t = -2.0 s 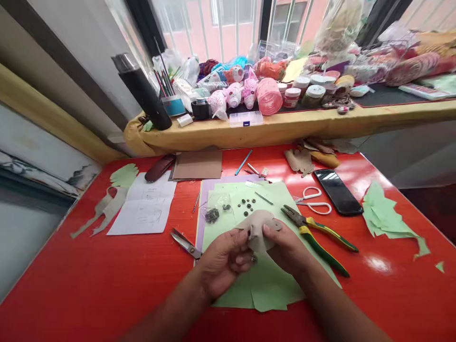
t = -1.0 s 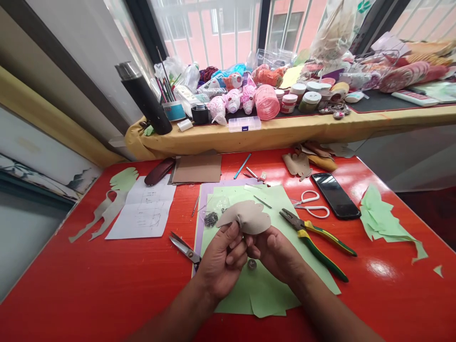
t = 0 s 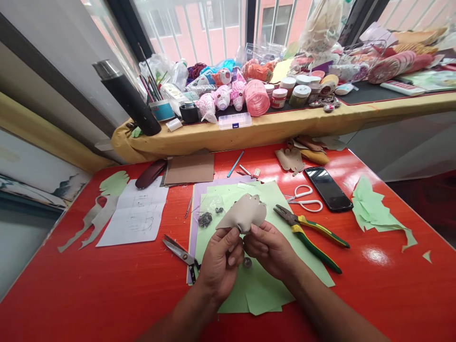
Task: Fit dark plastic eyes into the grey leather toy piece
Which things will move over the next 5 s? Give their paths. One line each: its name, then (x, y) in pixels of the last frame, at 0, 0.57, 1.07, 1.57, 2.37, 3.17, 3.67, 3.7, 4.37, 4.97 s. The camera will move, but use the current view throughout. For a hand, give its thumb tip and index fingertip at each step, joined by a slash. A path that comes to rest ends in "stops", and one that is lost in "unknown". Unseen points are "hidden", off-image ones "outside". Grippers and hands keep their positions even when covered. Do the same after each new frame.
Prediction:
grey leather toy piece: (243, 214) (249, 217) (236, 230) (232, 234) (235, 240) (234, 228) (237, 227) (237, 227) (232, 227) (219, 211)
left hand: (240, 227)/(234, 236) (238, 228)/(235, 235) (227, 234)/(235, 236) (224, 233)/(233, 230) (223, 234)/(238, 232) (220, 223)/(228, 222) (223, 220)/(231, 222) (223, 220)/(231, 221) (210, 214)/(226, 215) (208, 211)/(211, 201)
right hand: (250, 225)/(253, 237) (251, 230)/(260, 245) (256, 228)/(247, 249) (243, 226)/(232, 236) (243, 225)/(233, 233) (264, 216)/(238, 225) (246, 226)/(237, 228) (246, 226)/(237, 228) (239, 230)/(237, 242) (241, 230)/(235, 229)

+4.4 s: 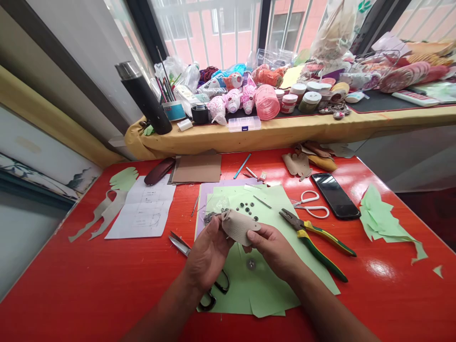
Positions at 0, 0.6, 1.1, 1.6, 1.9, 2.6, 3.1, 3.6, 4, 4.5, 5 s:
grey leather toy piece: (239, 227) (228, 211) (251, 221) (241, 253) (243, 249) (237, 237) (247, 242) (236, 231) (245, 230) stops
left hand: (220, 213)/(235, 215) (218, 209)/(220, 200) (237, 236)/(250, 223) (226, 213)/(249, 219) (239, 235)/(250, 232) (233, 216)/(232, 218) (240, 236)/(240, 218) (227, 223)/(225, 206) (228, 226)/(219, 217) (237, 235)/(230, 229) (237, 235)/(231, 233)
right hand: (246, 231)/(243, 242) (248, 231)/(242, 229) (272, 218)/(269, 229) (255, 235)/(260, 249) (253, 224)/(258, 236) (246, 211)/(246, 220) (252, 215)/(250, 222) (255, 226)/(238, 231) (250, 227)/(245, 233) (244, 237)/(240, 236) (243, 238)/(241, 238)

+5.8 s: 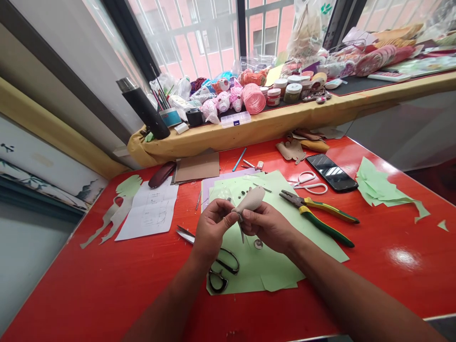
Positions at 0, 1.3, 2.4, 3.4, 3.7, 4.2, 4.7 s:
grey leather toy piece: (249, 203) (245, 202) (243, 200) (243, 199) (239, 217) (229, 215) (239, 224)
left hand: (239, 212)/(233, 211) (237, 211)/(230, 209) (238, 209)/(231, 207) (233, 211)/(231, 200) (221, 196)/(239, 206) (225, 203)/(223, 207) (236, 213)/(235, 207)
right hand: (242, 212)/(244, 219) (243, 205)/(244, 216) (242, 202)/(245, 212) (243, 207)/(242, 213) (243, 218)/(240, 224) (239, 209)/(237, 214) (240, 206)/(247, 211)

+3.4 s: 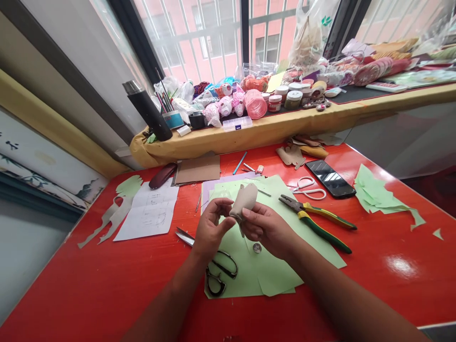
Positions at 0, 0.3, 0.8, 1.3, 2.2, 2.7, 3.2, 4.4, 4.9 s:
grey leather toy piece: (244, 202) (239, 219) (229, 218) (239, 227) (239, 230) (239, 229) (240, 226) (221, 235) (242, 231)
left hand: (234, 214)/(231, 203) (222, 199)/(240, 209) (226, 205)/(224, 209) (236, 216)/(235, 210) (231, 208)/(237, 207) (230, 206)/(233, 202) (229, 206)/(233, 202) (230, 206)/(230, 206) (240, 213)/(239, 215)
right hand: (243, 210)/(242, 216) (244, 221)/(240, 227) (240, 212)/(237, 217) (240, 209)/(247, 215) (240, 207)/(245, 215) (241, 207)/(242, 209) (245, 199)/(245, 206) (239, 218)/(229, 205) (248, 220)/(248, 221)

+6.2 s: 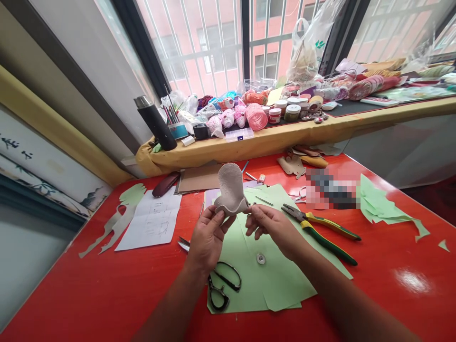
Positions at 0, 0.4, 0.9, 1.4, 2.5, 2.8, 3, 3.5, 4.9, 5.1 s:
grey leather toy piece: (232, 190) (242, 202) (231, 215) (245, 244) (236, 253) (236, 251) (236, 251) (236, 251) (234, 241) (234, 240)
left hand: (224, 210)/(219, 208) (232, 212)/(236, 208) (224, 213)/(224, 208) (236, 229)/(239, 223) (230, 230)/(234, 233) (232, 229)/(235, 234) (231, 229)/(234, 234) (232, 229)/(234, 234) (232, 220)/(232, 220) (225, 212)/(227, 218)
right hand: (252, 206)/(246, 216) (246, 214)/(247, 219) (245, 222)/(243, 221) (241, 229)/(238, 223) (257, 195)/(258, 200) (256, 200)/(256, 205) (258, 204)/(258, 208) (263, 211)/(263, 214) (255, 216)/(256, 217) (255, 208)/(255, 210)

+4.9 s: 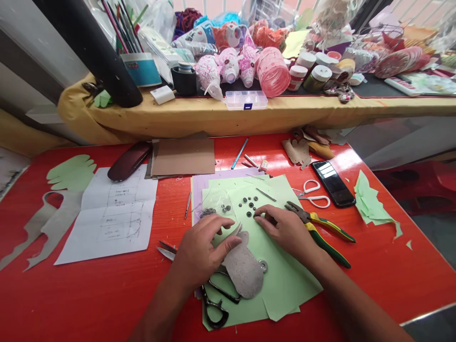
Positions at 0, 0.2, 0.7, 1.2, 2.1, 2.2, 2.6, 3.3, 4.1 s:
grey leather toy piece: (242, 265) (241, 263) (241, 263) (244, 268) (257, 299) (259, 303) (266, 306) (255, 285) (266, 292)
dark plastic eye: (256, 199) (256, 199) (256, 197) (250, 217) hidden hidden hidden hidden hidden
left hand: (238, 234)/(234, 226) (228, 223)/(228, 226) (227, 221)/(229, 226) (236, 241)/(234, 231) (250, 244)/(252, 240) (251, 245)/(253, 240) (255, 247)/(256, 242) (243, 235)/(233, 220) (254, 242)/(241, 239)
right hand: (258, 217)/(257, 216) (259, 209)/(257, 209) (253, 199)/(252, 199) (254, 218)/(255, 220) (252, 238)/(254, 241) (253, 239)/(255, 241) (255, 242)/(253, 240) (262, 233)/(262, 230) (261, 239)/(260, 234)

